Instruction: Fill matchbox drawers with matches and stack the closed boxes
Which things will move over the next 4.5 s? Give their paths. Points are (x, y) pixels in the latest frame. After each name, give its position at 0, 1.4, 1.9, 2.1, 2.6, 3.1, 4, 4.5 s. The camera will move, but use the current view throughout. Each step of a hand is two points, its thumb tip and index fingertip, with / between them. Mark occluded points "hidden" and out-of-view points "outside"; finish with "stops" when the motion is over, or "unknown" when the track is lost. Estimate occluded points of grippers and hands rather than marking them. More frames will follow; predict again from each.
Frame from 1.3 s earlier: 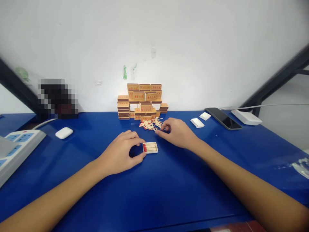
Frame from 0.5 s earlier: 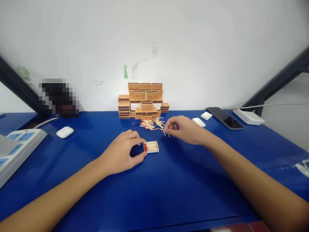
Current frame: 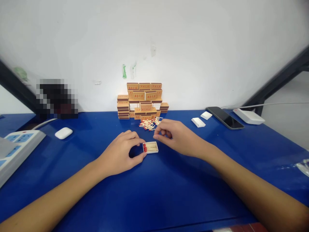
red-tipped match: (155, 134) (151, 136) (148, 142) hidden hidden hidden hidden hidden
red-tipped match: hidden hidden hidden hidden (166, 133) (149, 143) hidden hidden
right hand: (157, 135)/(158, 138) (153, 131)/(152, 134) (150, 139)/(150, 140) (153, 135)/(153, 137) (167, 133)/(171, 138) (152, 140)/(152, 143) (162, 127)/(165, 127) (167, 131)/(170, 134)

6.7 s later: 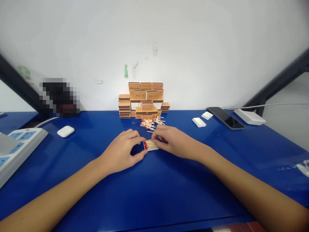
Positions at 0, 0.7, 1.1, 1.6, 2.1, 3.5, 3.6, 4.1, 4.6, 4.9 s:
right hand: (156, 140)/(155, 144) (155, 142)/(151, 144) (154, 143)/(150, 146) (154, 144)/(150, 146) (154, 143)/(150, 144) (153, 143)/(156, 146) (153, 142)/(155, 144) (153, 142)/(154, 145) (163, 127)/(165, 129) (155, 136)/(155, 135)

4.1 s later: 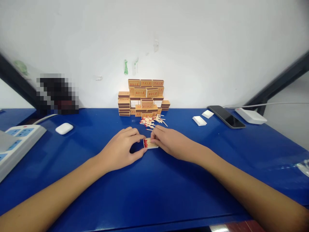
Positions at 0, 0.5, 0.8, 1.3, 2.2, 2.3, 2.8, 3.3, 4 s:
white matchbox drawer with red-tipped matches: (151, 144) (151, 143) (148, 140) (147, 139) (144, 133) (145, 131) (144, 128) (145, 129) (147, 131)
orange matchbox sleeve: (166, 102) (166, 102) (166, 102) (166, 102) (169, 116) (163, 123) (158, 125) (158, 126) (160, 131)
left hand: (146, 148)/(146, 141) (146, 148)/(147, 140) (144, 145)/(145, 139) (143, 143)/(145, 137) (141, 139)/(141, 135) (141, 137)/(141, 131) (140, 134)/(141, 123) (141, 134)/(141, 124) (143, 137)/(144, 125)
right hand: (152, 140)/(153, 143) (163, 125)/(164, 127) (154, 134)/(154, 132) (153, 146)/(154, 139) (174, 116)/(176, 119) (168, 124)/(171, 127) (163, 125)/(165, 131) (163, 127)/(166, 132) (164, 135)/(169, 140)

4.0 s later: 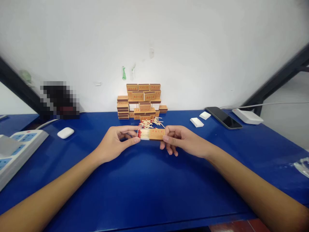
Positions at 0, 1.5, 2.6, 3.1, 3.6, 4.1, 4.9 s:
white matchbox drawer with red-tipped matches: (145, 134) (149, 138) (147, 131) (120, 101) hidden hidden (141, 147)
orange matchbox sleeve: (157, 134) (149, 137) (147, 130) (120, 101) stops
white matchbox drawer: (196, 122) (196, 122) (196, 122) (196, 122) (196, 122) (196, 121) (141, 147)
left hand: (141, 140)/(142, 128) (144, 138)/(144, 135) (141, 136)/(139, 128) (117, 102)/(114, 100) (122, 102)/(116, 98) (129, 133)/(132, 127) (140, 154)/(139, 144)
right hand: (161, 137)/(166, 142) (152, 148)/(147, 144) (151, 145)/(154, 132) (161, 135)/(161, 135) (167, 127)/(169, 133) (195, 123)/(203, 125) (156, 127)/(158, 128)

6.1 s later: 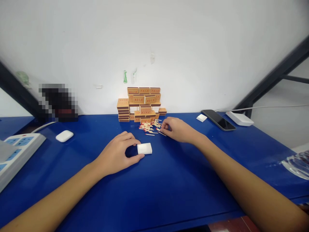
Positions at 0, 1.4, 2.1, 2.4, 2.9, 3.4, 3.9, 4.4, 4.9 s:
right hand: (161, 130)/(164, 131) (161, 128)/(165, 128) (168, 130)/(168, 132) (168, 128)/(168, 129) (164, 126)/(167, 129) (166, 128)/(172, 131) (168, 131)/(172, 135) (159, 129)/(163, 130) (162, 131)/(166, 135)

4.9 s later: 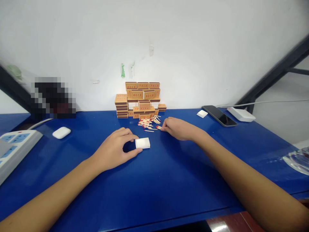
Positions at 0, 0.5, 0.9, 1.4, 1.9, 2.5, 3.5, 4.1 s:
small bunch of red-tipped matches: (160, 128) (161, 128) (160, 128) (160, 128) (145, 140) (143, 149) stops
right hand: (161, 127)/(165, 131) (161, 129)/(165, 131) (162, 129)/(164, 130) (163, 129)/(165, 129) (149, 139)/(152, 140) (147, 146)/(149, 145) (159, 124)/(163, 126) (165, 129)/(168, 134)

